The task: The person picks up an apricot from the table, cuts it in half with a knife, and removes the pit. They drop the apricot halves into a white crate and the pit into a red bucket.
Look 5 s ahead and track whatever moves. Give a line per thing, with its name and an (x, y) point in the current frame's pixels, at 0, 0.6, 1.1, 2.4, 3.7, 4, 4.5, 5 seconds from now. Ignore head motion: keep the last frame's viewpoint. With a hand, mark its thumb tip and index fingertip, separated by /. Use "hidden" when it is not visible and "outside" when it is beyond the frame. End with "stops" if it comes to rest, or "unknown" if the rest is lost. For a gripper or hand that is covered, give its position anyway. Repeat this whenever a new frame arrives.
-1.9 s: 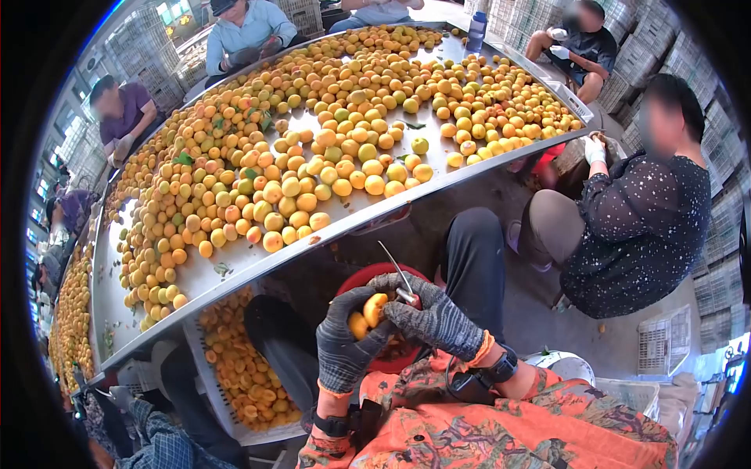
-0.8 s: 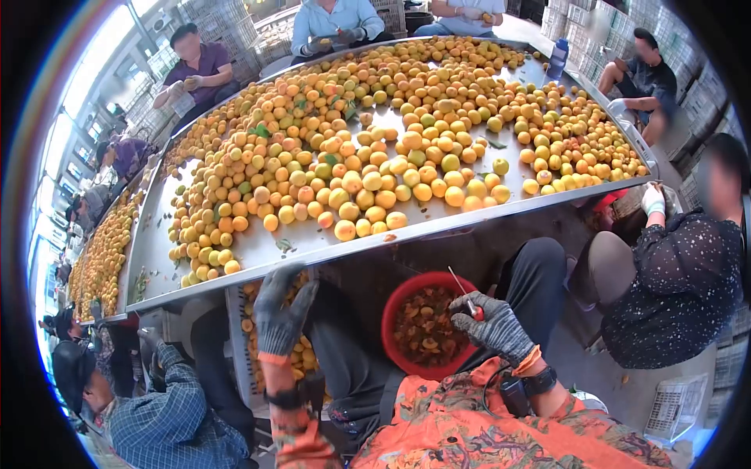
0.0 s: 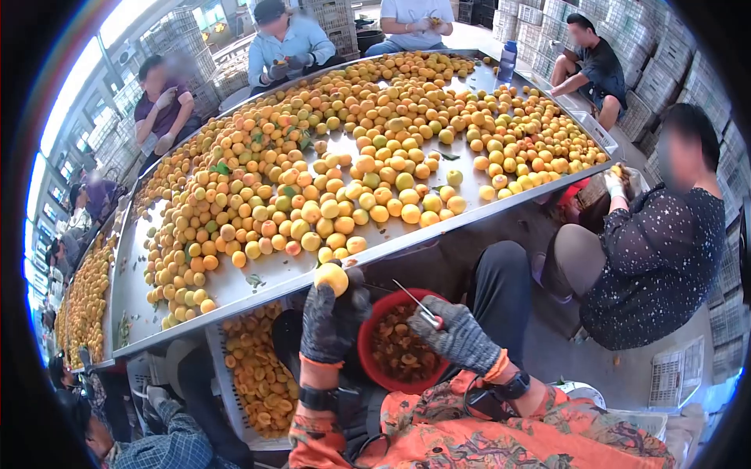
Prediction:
curved knife with red handle: (422, 308) (394, 329) (397, 335) (409, 335) hidden (407, 346) (405, 358) (408, 358)
apricot: (331, 279) (365, 308) (374, 316) (399, 330) (405, 331) (405, 334) (405, 347) (407, 350)
left hand: (323, 287)/(339, 265) (337, 312)/(370, 287) (371, 321)/(381, 295) (423, 350)/(412, 308) (432, 345)/(375, 285) (421, 340)/(376, 282) (418, 331)/(416, 300) (418, 348)/(420, 337)
right hand: (414, 327)/(417, 321) (384, 337)/(378, 317) (382, 346)/(380, 327) (400, 349)/(389, 337) (403, 351)/(402, 350) (400, 352)/(406, 354) (412, 363)/(402, 332) (413, 371)/(413, 334)

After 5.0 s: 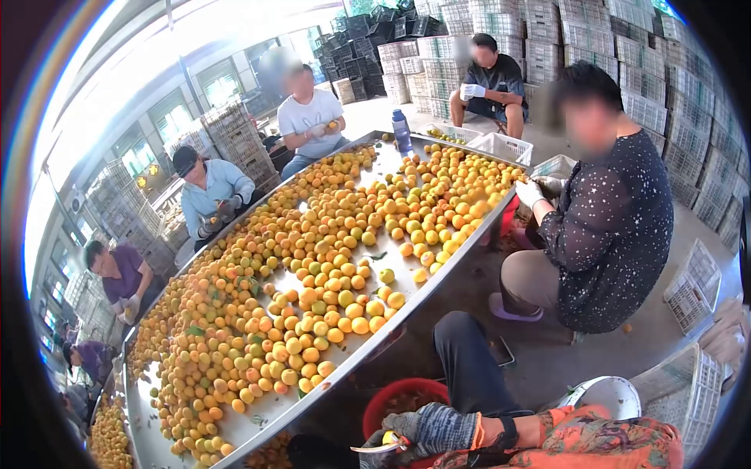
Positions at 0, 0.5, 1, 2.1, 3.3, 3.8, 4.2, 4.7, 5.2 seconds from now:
curved knife with red handle: (392, 446) (401, 396) (406, 385) (410, 388) (316, 366) (311, 372) (357, 423) (377, 446) (395, 446)
apricot: (391, 440) (364, 443) (382, 449) (402, 456) hidden hidden hidden hidden hidden
apricot: (326, 368) (326, 368) (326, 368) (326, 368) (323, 369) (313, 394) (341, 433) (356, 438) (374, 438)
left hand: (395, 436)/(397, 426) (344, 441)/(369, 432) (356, 435)/(379, 432) (383, 434)/(402, 434) outside (315, 445)/(314, 433) (349, 443)/(325, 421) (320, 450)/(353, 426) (370, 446)/(364, 425)
right hand: (401, 454)/(389, 427) (385, 426)/(379, 416) (379, 386)/(384, 396) (393, 388)/(404, 401) (326, 377)/(332, 368) (308, 409)/(297, 394) (361, 442)/(356, 432) (372, 453)/(361, 439) (381, 453)/(373, 444)

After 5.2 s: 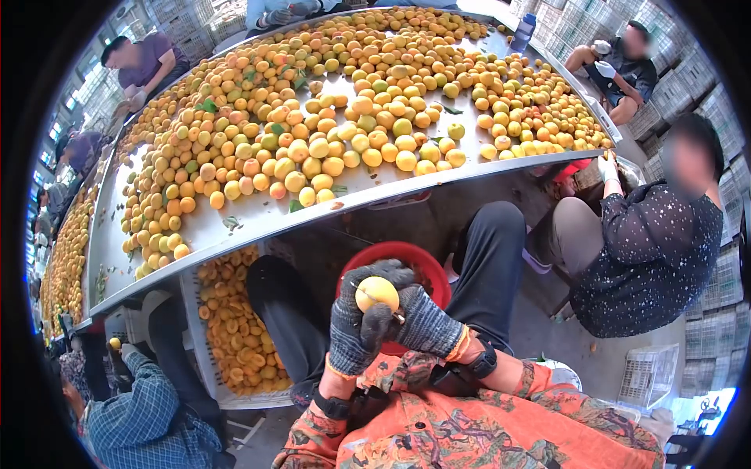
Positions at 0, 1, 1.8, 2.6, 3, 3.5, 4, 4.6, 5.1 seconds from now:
curved knife with red handle: (397, 317) (387, 294) (393, 290) (385, 285) (359, 273) (363, 288) (419, 258) (462, 235) (317, 222)
apricot: (377, 295) (379, 277) (390, 276) (375, 276) (347, 274) (365, 299) (379, 319) (342, 312) (312, 317)
left hand: (389, 306)/(383, 272) (382, 282)/(387, 264) (391, 284)/(388, 256) (380, 286)/(363, 255) (342, 264)/(364, 258) (376, 283)/(381, 273) (376, 291)/(393, 293) (338, 295)/(352, 289) (304, 298)/(316, 287)
right hand: (375, 318)/(370, 303) (375, 305)/(371, 294) (377, 303)/(377, 296) (383, 310)/(384, 315) (350, 270)/(358, 259) (342, 294)/(356, 291) (386, 287)/(381, 287) (438, 221)/(431, 235) (269, 225)/(271, 251)

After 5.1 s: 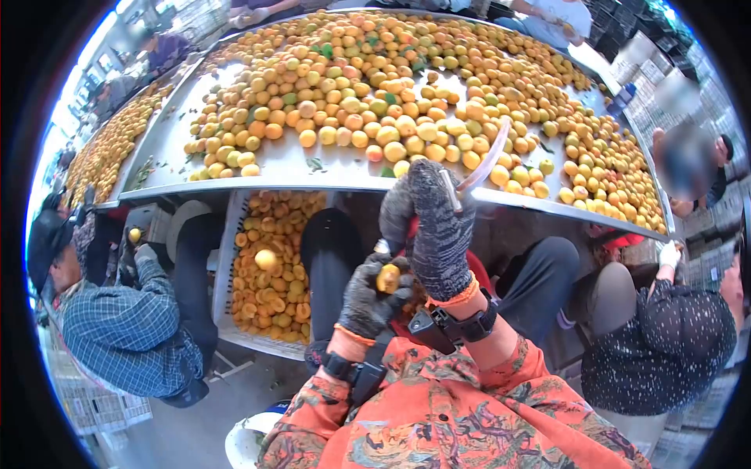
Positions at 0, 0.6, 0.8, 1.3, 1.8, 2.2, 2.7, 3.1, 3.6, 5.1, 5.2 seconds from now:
curved knife with red handle: (464, 188) (511, 270) (532, 264) (524, 257) (437, 282) (499, 167) (537, 199) (519, 244) (463, 282) (457, 290) (461, 292)
apricot: (387, 278) (439, 294) (438, 298) (433, 307) (415, 262) (270, 243) hidden hidden hidden hidden hidden
apricot: (499, 176) (499, 176) (499, 176) (499, 176) (499, 176) (498, 185) (495, 204) (477, 246) (430, 250) (460, 284) (466, 279)
left hand: (376, 259)/(390, 254) (453, 285)/(449, 271) (459, 292)/(451, 273) (448, 280)/(463, 287) (383, 229)/(414, 243) (287, 232)/(274, 226) (452, 242)/(441, 204) (484, 265)/(467, 220) (403, 232)/(449, 234) (480, 314)/(482, 258) (479, 310)/(479, 250)
right hand: (419, 171)/(402, 195) (475, 249)/(475, 247) (503, 244)/(497, 259) (507, 244)/(500, 266) (429, 293)/(433, 282) (500, 182)/(507, 178) (510, 214)/(495, 194) (482, 272)/(489, 227) (450, 293)/(448, 290) (447, 306)/(442, 294) (444, 307)/(440, 294)

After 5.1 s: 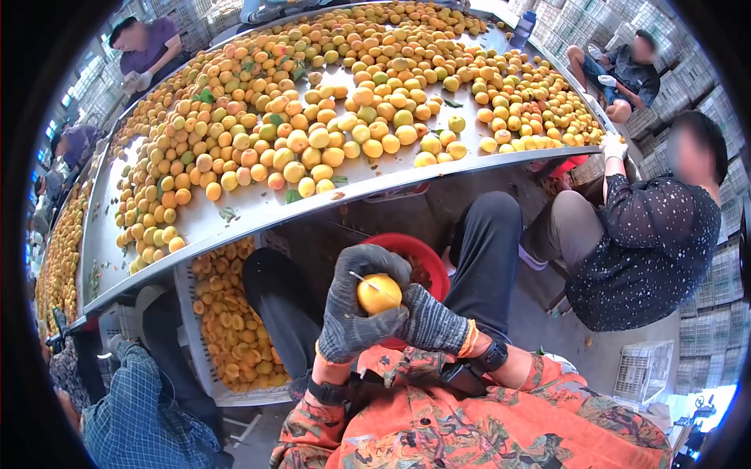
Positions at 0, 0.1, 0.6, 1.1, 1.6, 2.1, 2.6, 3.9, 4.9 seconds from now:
curved knife with red handle: (387, 295) (393, 295) (391, 285) (387, 278) (389, 246) (385, 314) (372, 265) (474, 208) (473, 233)
apricot: (379, 294) (385, 286) (393, 281) (397, 271) hidden hidden hidden (353, 268) (392, 299)
left hand: (411, 318)/(392, 259) (405, 317)/(388, 251) (406, 300)/(398, 260) (410, 284)/(393, 255) (379, 254)/(410, 240) (432, 315)/(427, 275) (393, 278)/(387, 262) (356, 256)/(366, 249) (409, 303)/(402, 274)
right hand: (382, 315)/(375, 304) (380, 317)/(373, 304) (384, 308)/(376, 305) (382, 307)/(381, 306) (371, 251)/(387, 244) (372, 304)/(379, 295) (360, 270)/(380, 271) (428, 205)/(427, 221) (449, 222)/(448, 252)

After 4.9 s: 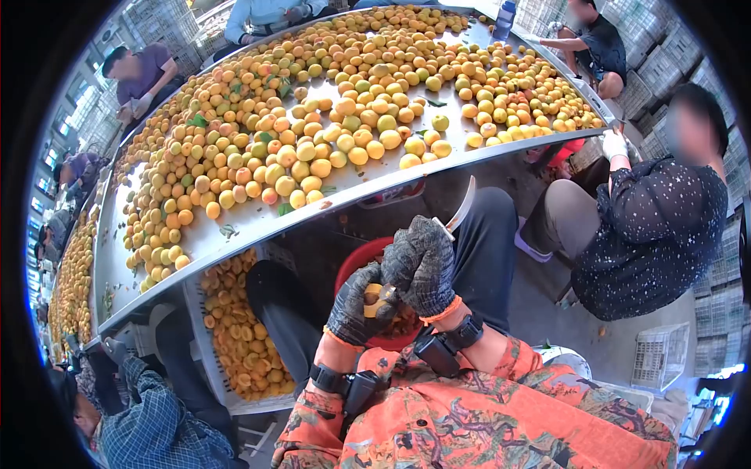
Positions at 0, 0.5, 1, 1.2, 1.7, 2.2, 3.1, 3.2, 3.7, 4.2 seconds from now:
curved knife with red handle: (448, 229) (379, 248) (350, 290) (386, 269) (389, 266) (403, 249) (372, 285) (374, 285) (376, 278) (381, 283)
apricot: (374, 300) (350, 288) hidden hidden hidden hidden hidden hidden hidden hidden
apricot: (285, 185) (285, 185) (285, 185) (285, 185) (277, 176) (300, 194) (358, 277) (361, 280) (373, 274) (370, 269)
left hand: (397, 303)/(388, 275) (329, 260)/(351, 271) (343, 272)/(346, 269) (280, 286)/(279, 288) (289, 174)/(269, 174) (293, 182)/(304, 178) (365, 296)/(371, 265) (386, 305)/(383, 271) (397, 291)/(378, 250) (392, 278)/(371, 237)
right hand: (422, 220)/(425, 249) (367, 272)/(370, 265) (358, 301)/(359, 284) (388, 283)/(389, 268) (391, 279)/(394, 266) (392, 271)/(392, 266) (357, 307)/(357, 303) (360, 305)/(358, 300) (373, 301)/(364, 283) (373, 286)/(366, 275)

